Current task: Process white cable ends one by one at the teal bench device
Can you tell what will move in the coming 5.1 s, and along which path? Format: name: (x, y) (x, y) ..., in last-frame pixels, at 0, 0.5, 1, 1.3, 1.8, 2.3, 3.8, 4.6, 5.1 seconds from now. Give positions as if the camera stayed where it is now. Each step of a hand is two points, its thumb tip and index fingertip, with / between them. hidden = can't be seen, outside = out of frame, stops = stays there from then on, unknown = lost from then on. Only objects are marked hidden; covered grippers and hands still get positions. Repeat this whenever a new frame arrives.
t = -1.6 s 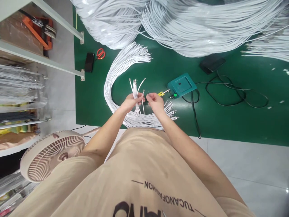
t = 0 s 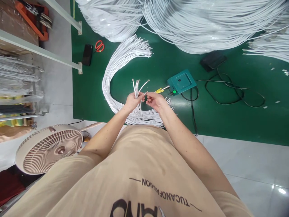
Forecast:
small bunch of white cables: (136, 94) (140, 93) (146, 92) (150, 93) (151, 94) (147, 92) (138, 90) stops
yellow test clip: (159, 90) (159, 90) (159, 90) (160, 88) (159, 87) (160, 81) stops
left hand: (146, 95)/(144, 97) (148, 95)/(146, 92) (152, 96)/(152, 92) (155, 95)/(154, 92) (156, 96)/(155, 94) (153, 95)/(152, 92) (147, 92)/(146, 93) (149, 95)/(147, 95) (148, 94)/(147, 95)
right hand: (146, 93)/(148, 95) (147, 92)/(146, 95) (161, 91)/(158, 91) (161, 90)/(159, 91) (160, 89)/(158, 88) (166, 86)/(167, 74) (146, 93)/(147, 94) (146, 89)/(147, 92) (148, 90)/(146, 88)

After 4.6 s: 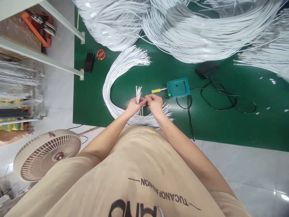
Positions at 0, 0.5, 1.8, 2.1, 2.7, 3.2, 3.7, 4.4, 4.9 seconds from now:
small bunch of white cables: (138, 98) (137, 98) (139, 98) (141, 97) (147, 93) (147, 94) (143, 93) (134, 92) (137, 95)
left hand: (148, 101)/(145, 102) (146, 100)/(145, 102) (146, 100)/(145, 96) (148, 99)/(149, 94) (153, 96)/(151, 91) (153, 95)/(152, 91) (150, 95)/(148, 91) (140, 94)/(139, 93) (146, 100)/(138, 99)
right hand: (145, 96)/(145, 99) (146, 97)/(145, 95) (146, 97)/(145, 100) (149, 98)/(149, 98) (156, 90)/(156, 91) (162, 86)/(161, 83) (150, 100)/(148, 99) (142, 109)/(143, 113) (144, 98)/(144, 99)

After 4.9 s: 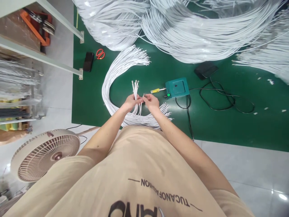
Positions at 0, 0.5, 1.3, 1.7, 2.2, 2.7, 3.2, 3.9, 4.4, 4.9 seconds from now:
small bunch of white cables: (135, 95) (134, 97) (136, 96) (136, 97) (136, 97) (135, 96) (136, 97) (143, 93) (146, 93) (147, 94)
left hand: (145, 100)/(137, 99) (144, 101)/(137, 100) (146, 101)/(138, 100) (145, 100)/(138, 100) (143, 100)/(138, 100) (143, 100)/(141, 97) (145, 101)/(145, 97) (149, 97)/(149, 93) (151, 96)/(149, 91) (152, 96)/(150, 92)
right hand: (143, 98)/(143, 99) (142, 94)/(144, 96) (143, 96)/(143, 96) (144, 97)/(145, 97) (147, 96)/(145, 95) (143, 96)/(143, 98) (146, 100)/(145, 102) (154, 91)/(153, 91) (155, 89)/(155, 91) (161, 86)/(161, 84)

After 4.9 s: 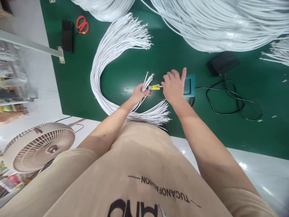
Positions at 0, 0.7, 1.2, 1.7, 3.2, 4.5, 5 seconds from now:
small bunch of white cables: (144, 89) (138, 89) (137, 96) (133, 97) (133, 95) (136, 95) (141, 91)
left hand: (150, 92)/(149, 86) (144, 92)/(144, 89) (146, 99)/(144, 97) (143, 102)/(140, 97) (142, 94)/(140, 94) (145, 97)/(145, 88) (148, 93)/(148, 86)
right hand: (162, 82)/(162, 78) (139, 106)/(138, 107) (145, 89)/(145, 92) (144, 88)/(146, 90) (143, 93)/(145, 95) (146, 93)/(144, 95) (156, 87)/(153, 87)

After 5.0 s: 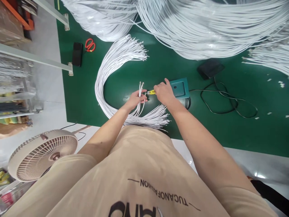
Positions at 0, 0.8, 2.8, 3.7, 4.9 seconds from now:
small bunch of white cables: (140, 95) (142, 94) (127, 103) (128, 102) (133, 100)
left hand: (146, 97)/(146, 91) (149, 97)/(147, 92) (139, 106)/(132, 103) (139, 102)/(138, 102) (142, 103)/(142, 96)
right hand: (153, 91)/(151, 91) (161, 87)/(160, 80) unknown

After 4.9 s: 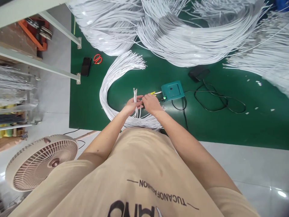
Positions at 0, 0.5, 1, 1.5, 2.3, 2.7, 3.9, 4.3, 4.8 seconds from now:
small bunch of white cables: (135, 101) (142, 96) (143, 97) (144, 97) (138, 97) (138, 100) (129, 102) stops
left hand: (144, 102)/(143, 97) (148, 98)/(147, 94) (149, 99)/(148, 95) (148, 99)/(148, 96) (145, 98)/(143, 96) (143, 99)/(143, 99) (138, 103)/(133, 99) (138, 100)/(136, 100) (138, 100)/(137, 103)
right hand: (143, 102)/(143, 100) (156, 94)/(153, 95) (157, 94)/(154, 93) (156, 93)/(154, 92) (141, 112)/(141, 114) (145, 104)/(144, 105) (135, 94)/(138, 96) (136, 96)/(137, 96) (137, 96)/(137, 96)

